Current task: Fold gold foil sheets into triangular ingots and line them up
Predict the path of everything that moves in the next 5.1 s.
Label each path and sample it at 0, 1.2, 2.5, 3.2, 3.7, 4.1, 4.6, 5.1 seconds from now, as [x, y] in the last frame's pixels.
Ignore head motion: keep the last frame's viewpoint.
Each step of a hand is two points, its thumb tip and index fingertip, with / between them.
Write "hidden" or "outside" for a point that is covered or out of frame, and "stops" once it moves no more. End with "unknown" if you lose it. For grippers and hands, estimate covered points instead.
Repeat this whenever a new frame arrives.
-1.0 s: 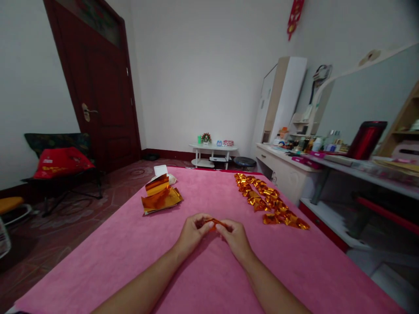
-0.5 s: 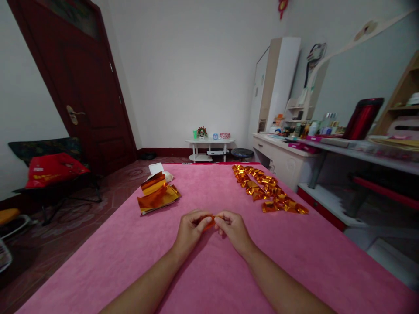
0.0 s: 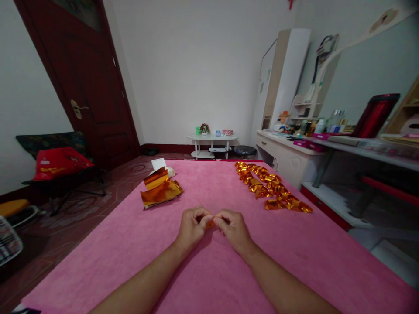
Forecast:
folded gold foil ingot: [210, 223] [215, 212] [216, 198] [216, 192] stops
left hand: [212, 216]/[212, 222] [211, 213]/[213, 223] [212, 194]/[212, 198] [214, 194]/[211, 196] [208, 190]/[212, 195] [213, 192]/[215, 192] [209, 189]/[215, 193] [209, 190]/[214, 194]
right hand: [216, 219]/[217, 227] [220, 211]/[219, 219] [222, 191]/[221, 200] [215, 196]/[214, 201] [222, 192]/[219, 194] [222, 193]/[221, 191] [221, 194]/[217, 194] [219, 195]/[215, 193]

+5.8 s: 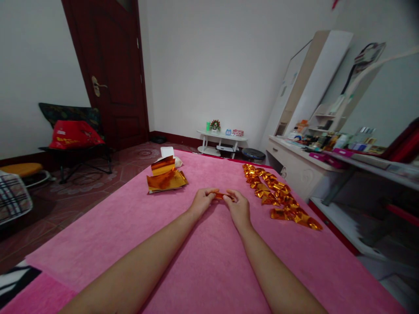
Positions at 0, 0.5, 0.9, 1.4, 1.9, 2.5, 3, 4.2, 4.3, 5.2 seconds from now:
folded gold foil ingot: [221, 196] [223, 197] [220, 199] [220, 198] [221, 198] [222, 197] [221, 197] [221, 197] [221, 197] [231, 193]
left hand: [218, 194]/[221, 191] [219, 193]/[217, 199] [218, 193]/[212, 198] [216, 190]/[212, 199] [217, 190]/[216, 199] [219, 190]/[217, 200] [218, 188]/[216, 200] [215, 186]/[215, 200] [216, 187]/[215, 201] [212, 186]/[216, 199]
right hand: [225, 196]/[226, 190] [231, 198]/[228, 200] stops

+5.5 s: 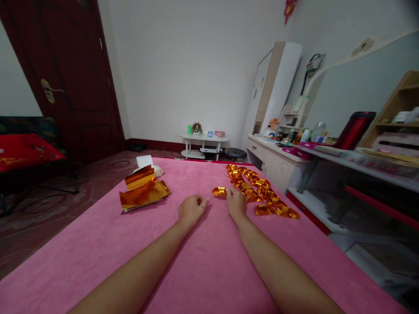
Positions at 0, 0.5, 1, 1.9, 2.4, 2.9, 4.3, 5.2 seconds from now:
folded gold foil ingot: [221, 193] [222, 191] [251, 183] [262, 213] stops
gold foil sheet: hidden hidden hidden hidden hidden [138, 188] [195, 198] [198, 211]
left hand: [208, 198]/[203, 205] [212, 192]/[209, 199] [210, 195]/[207, 202] [212, 197]/[208, 203] [197, 206]/[197, 211] [112, 203]/[131, 197] [191, 202]/[197, 204] [190, 209]/[180, 216]
right hand: [229, 190]/[226, 191] [229, 189]/[229, 189] [257, 183]/[256, 183] [276, 215]/[272, 210] [203, 205]/[198, 200] [199, 213]/[192, 215] [213, 201]/[208, 194] [206, 209]/[207, 213]

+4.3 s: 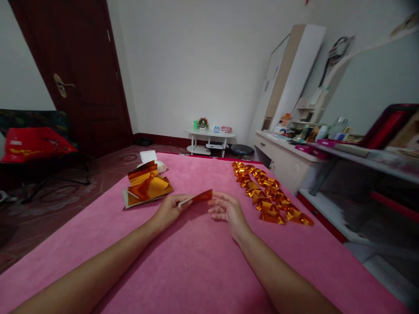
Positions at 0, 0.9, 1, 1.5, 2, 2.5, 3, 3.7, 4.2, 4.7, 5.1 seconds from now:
gold foil sheet: [198, 197] [201, 211] [199, 211] [198, 211] [207, 207] [208, 205] [213, 204] [214, 203] [215, 205] stops
left hand: [193, 202]/[199, 204] [192, 208]/[182, 215] [192, 209]/[184, 211] [198, 210]/[193, 202] [203, 202]/[196, 203] [204, 200]/[203, 193] [203, 198]/[204, 200] [203, 197]/[202, 198] [204, 198]/[204, 199] stops
right hand: [216, 202]/[211, 194] [209, 209]/[210, 213] [210, 210]/[212, 211] [207, 209]/[210, 208] [216, 198]/[215, 200] [219, 197]/[217, 197] [225, 194]/[224, 193] [226, 194]/[225, 192] [226, 194]/[226, 194] stops

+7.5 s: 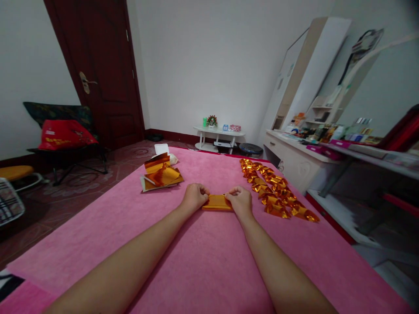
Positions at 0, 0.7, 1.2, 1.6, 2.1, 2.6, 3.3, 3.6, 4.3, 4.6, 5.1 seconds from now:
gold foil sheet: [217, 202] [218, 204] [228, 201] [227, 205] [218, 204] [220, 204] [226, 187] [228, 190] [221, 184] [218, 186] [225, 186]
left hand: [207, 197]/[210, 196] [212, 199]/[217, 203] unknown
right hand: [227, 195]/[231, 194] [229, 199]/[224, 201] [208, 192]/[210, 180] [205, 193]/[211, 182] [222, 204]/[229, 191] [243, 210]/[244, 197] [237, 188]/[236, 190] [238, 188]/[239, 190] [228, 192]/[225, 199] [224, 193]/[225, 205] [221, 193]/[224, 210]

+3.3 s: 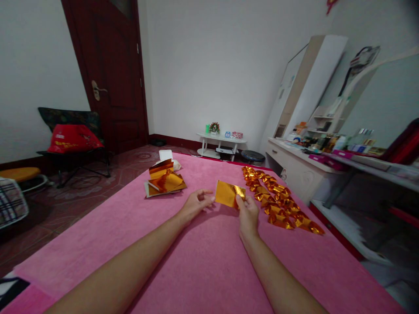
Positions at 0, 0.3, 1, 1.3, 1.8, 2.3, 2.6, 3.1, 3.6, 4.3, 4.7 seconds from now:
gold foil sheet: [229, 194] [231, 198] [224, 192] [221, 193] [228, 194] [220, 191] [228, 194] [230, 193] [231, 194] [225, 205] [219, 214]
left hand: [216, 197]/[214, 193] [226, 203]/[225, 207] [230, 205]/[228, 206] [224, 199]/[222, 206] [223, 198]/[222, 209] [217, 193]/[213, 206] [218, 194]/[213, 210] [219, 196]/[215, 212] [222, 198]/[221, 213] [217, 196]/[215, 205] [216, 197]/[214, 206]
right hand: [240, 196]/[239, 198] [241, 197]/[242, 198] [231, 200]/[228, 207] [227, 201]/[228, 213] [224, 201]/[227, 218] [235, 196]/[229, 208] [230, 198]/[233, 211] [234, 199]/[237, 210] [229, 198]/[227, 211] [234, 199]/[231, 197] [225, 202]/[223, 205]

